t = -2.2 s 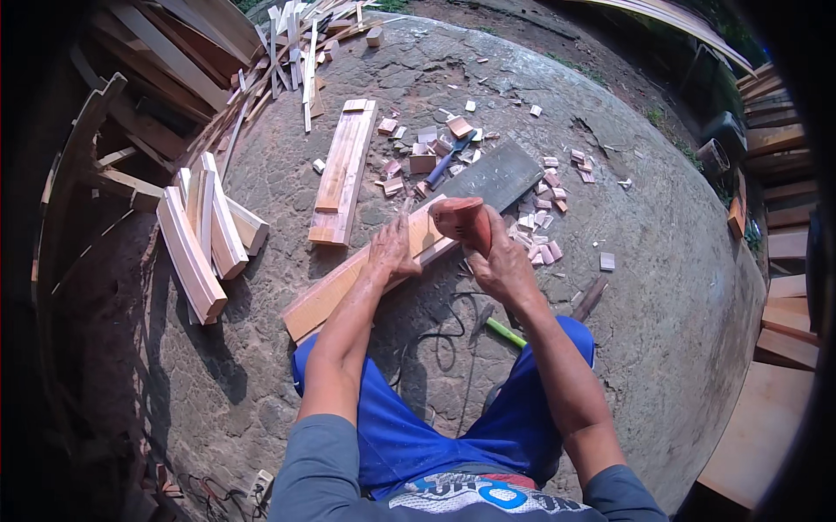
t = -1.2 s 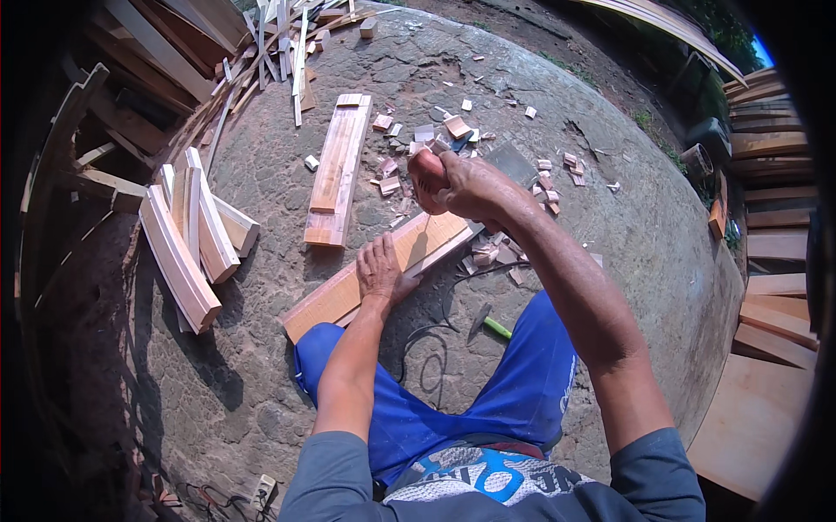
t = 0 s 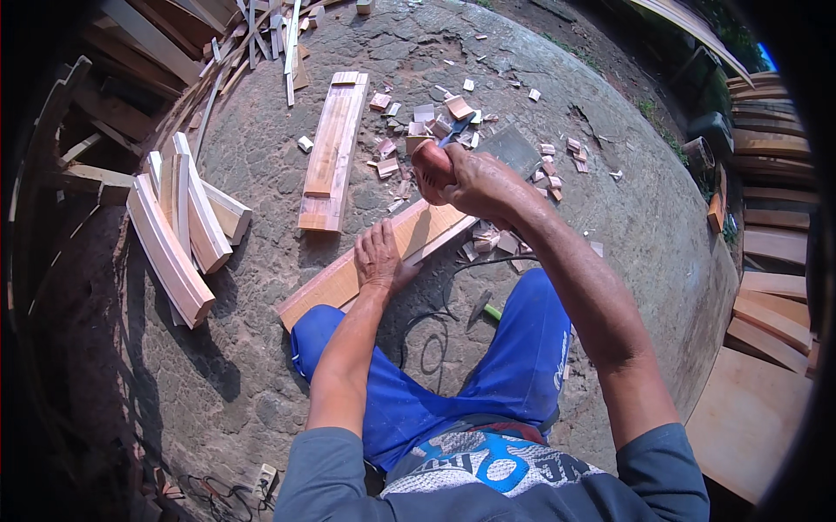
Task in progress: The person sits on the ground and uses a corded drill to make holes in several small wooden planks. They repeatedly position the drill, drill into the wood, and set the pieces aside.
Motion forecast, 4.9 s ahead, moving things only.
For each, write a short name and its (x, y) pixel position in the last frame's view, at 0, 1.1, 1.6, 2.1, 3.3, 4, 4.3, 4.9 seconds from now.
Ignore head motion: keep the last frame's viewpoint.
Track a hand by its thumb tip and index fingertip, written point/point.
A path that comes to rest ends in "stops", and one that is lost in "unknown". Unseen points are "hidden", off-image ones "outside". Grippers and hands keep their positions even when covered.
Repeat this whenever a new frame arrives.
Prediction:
right hand: (448, 190)/(451, 165) (448, 188)/(452, 165) (450, 191)/(453, 167) (439, 188)/(458, 170) (434, 191)/(453, 170) (442, 192)/(455, 171) (438, 190)/(456, 170) (431, 195)/(453, 174)

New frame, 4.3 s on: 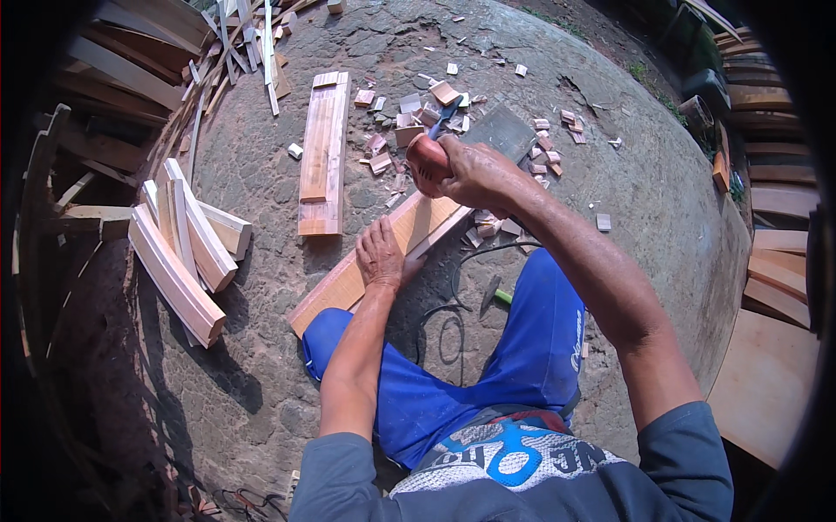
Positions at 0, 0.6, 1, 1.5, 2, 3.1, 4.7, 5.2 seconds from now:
red corded electric drill: (428, 163) (426, 164) (428, 165) (428, 167) (427, 158) (414, 145) (583, 199) (559, 187)
layered wooden plank with orange face: (381, 257) (379, 258) (381, 258) (380, 258) (387, 248) (375, 246) (322, 205) (369, 248)
left hand: (417, 252)/(381, 215) (411, 251)/(378, 216) (417, 253)/(381, 216) (417, 253)/(381, 215) (425, 252)/(387, 210) (413, 251)/(371, 209) (260, 202)/(267, 208) (343, 264)/(364, 277)
right hand: (431, 182)/(448, 159) (424, 188)/(445, 163) (434, 187)/(449, 163) (432, 189)/(448, 165) (437, 180)/(447, 155) (434, 182)/(420, 154) (572, 219)/(588, 185) (558, 210)/(575, 180)

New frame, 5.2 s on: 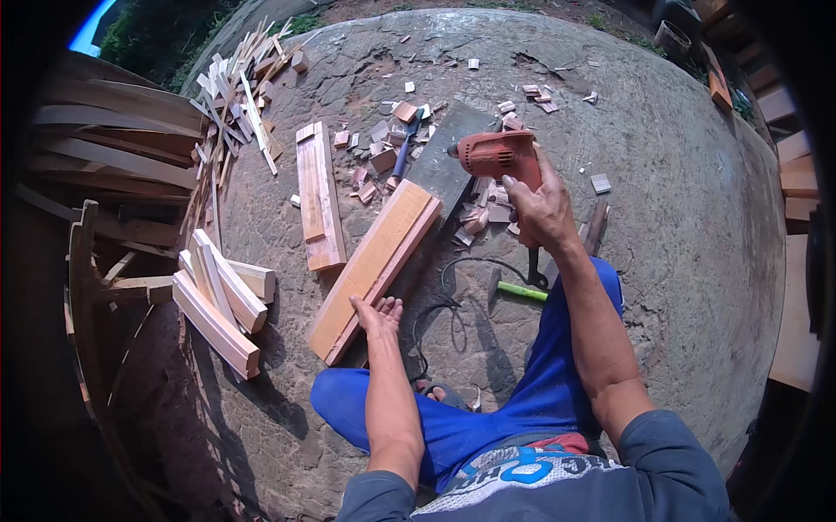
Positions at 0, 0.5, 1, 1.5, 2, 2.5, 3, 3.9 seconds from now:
red corded electric drill: (503, 158) (492, 175) (508, 180) (513, 179) (514, 178) (507, 178) (488, 190) (455, 187)
left hand: (353, 289)/(376, 298) (376, 272)/(362, 265) (393, 269)/(367, 256) (405, 237)/(393, 200) (401, 235)/(406, 202) (415, 233)/(407, 196) (408, 226)/(405, 197) (406, 222)/(404, 201)
right hand: (507, 180)/(521, 145) (499, 204)/(510, 161) (521, 209)/(534, 162) (527, 209)/(542, 164) (528, 209)/(542, 164) (523, 213)/(538, 164) (504, 222)/(517, 169) (466, 210)/(473, 168)

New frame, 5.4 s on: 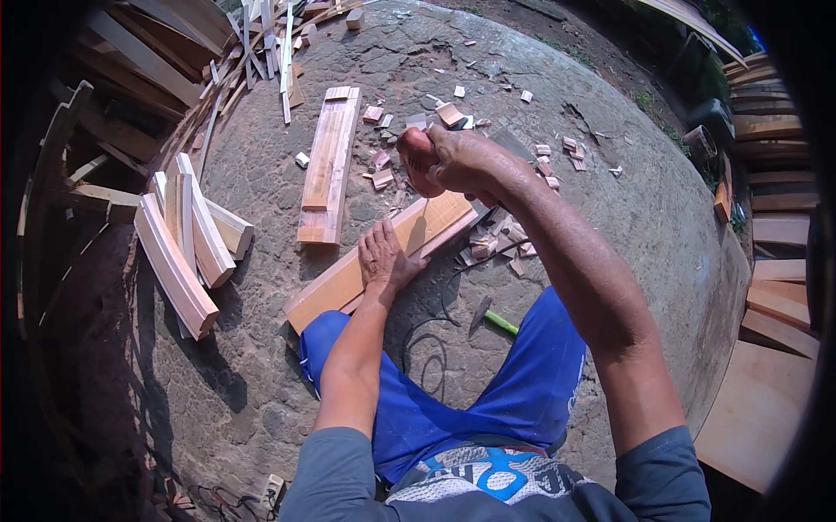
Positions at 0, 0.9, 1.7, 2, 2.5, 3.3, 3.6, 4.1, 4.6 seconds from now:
left hand: (421, 260)/(384, 219) (422, 261)/(383, 218) (422, 260)/(384, 218) (422, 260)/(384, 218) (422, 260)/(385, 219) (421, 260)/(385, 219) (421, 260)/(385, 219) (422, 260)/(386, 218) (403, 246)/(381, 221)

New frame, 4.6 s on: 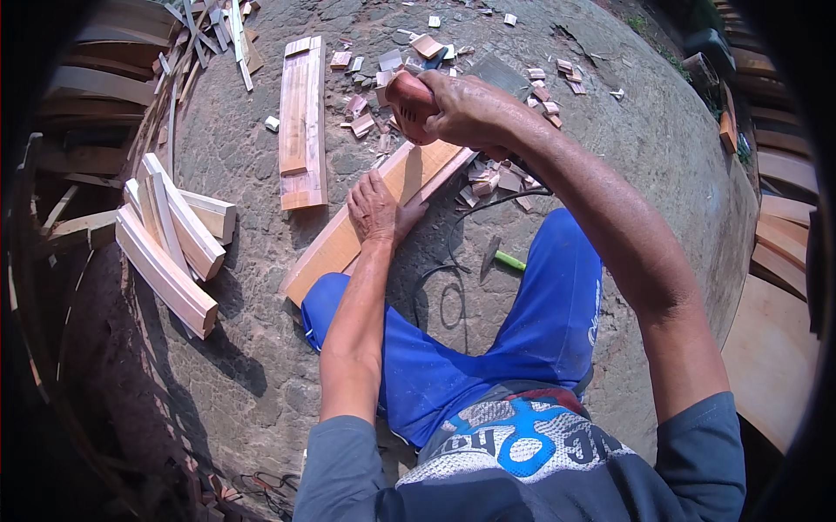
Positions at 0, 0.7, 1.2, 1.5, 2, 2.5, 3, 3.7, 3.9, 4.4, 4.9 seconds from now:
red corded electric drill: (411, 104) (411, 105) (415, 111) (410, 104) (402, 98) (456, 94) (574, 152) (600, 171) (585, 167) (579, 170) (572, 172)
layered wooden plank with orange face: (376, 215) (375, 215) (375, 218) (373, 212) (373, 209) (374, 206) (384, 190) (372, 191) (361, 199) (373, 184) (370, 174)
left hand: (398, 192)/(371, 170) (416, 204)/(372, 166) (421, 205)/(373, 167) (421, 202)/(371, 166) (417, 203)/(370, 167) (417, 203)/(370, 161) (400, 201)/(389, 155) (397, 181)/(400, 134) (397, 182)/(400, 134) stops
right hand: (431, 125)/(426, 91) (434, 128)/(430, 94) (433, 130)/(431, 98) (432, 127)/(433, 100) (422, 122)/(427, 96) (470, 123)/(476, 91) (571, 183)/(588, 138) (599, 204)/(620, 161) (593, 204)/(614, 159) (582, 209)/(602, 157) (576, 207)/(599, 154)

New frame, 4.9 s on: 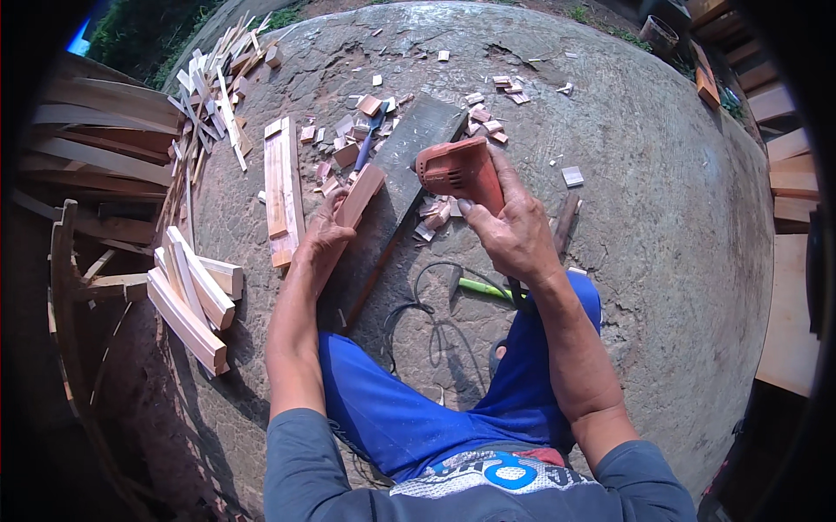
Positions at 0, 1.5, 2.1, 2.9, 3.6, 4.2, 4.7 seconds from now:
red corded electric drill: (462, 172) (430, 200) (389, 191) (359, 182) (381, 182) stops
layered wooden plank with orange face: (337, 224) (352, 258) stops
left hand: (359, 233)/(357, 190) (403, 240)/(404, 216) (387, 262)/(360, 211) (385, 255)/(359, 204) stops
right hand: (475, 204)/(493, 146) (442, 225)/(450, 172) (402, 208)/(403, 173) (375, 193)/(379, 164) (395, 200)/(390, 155) (401, 201)/(388, 156) (400, 207)/(391, 157)

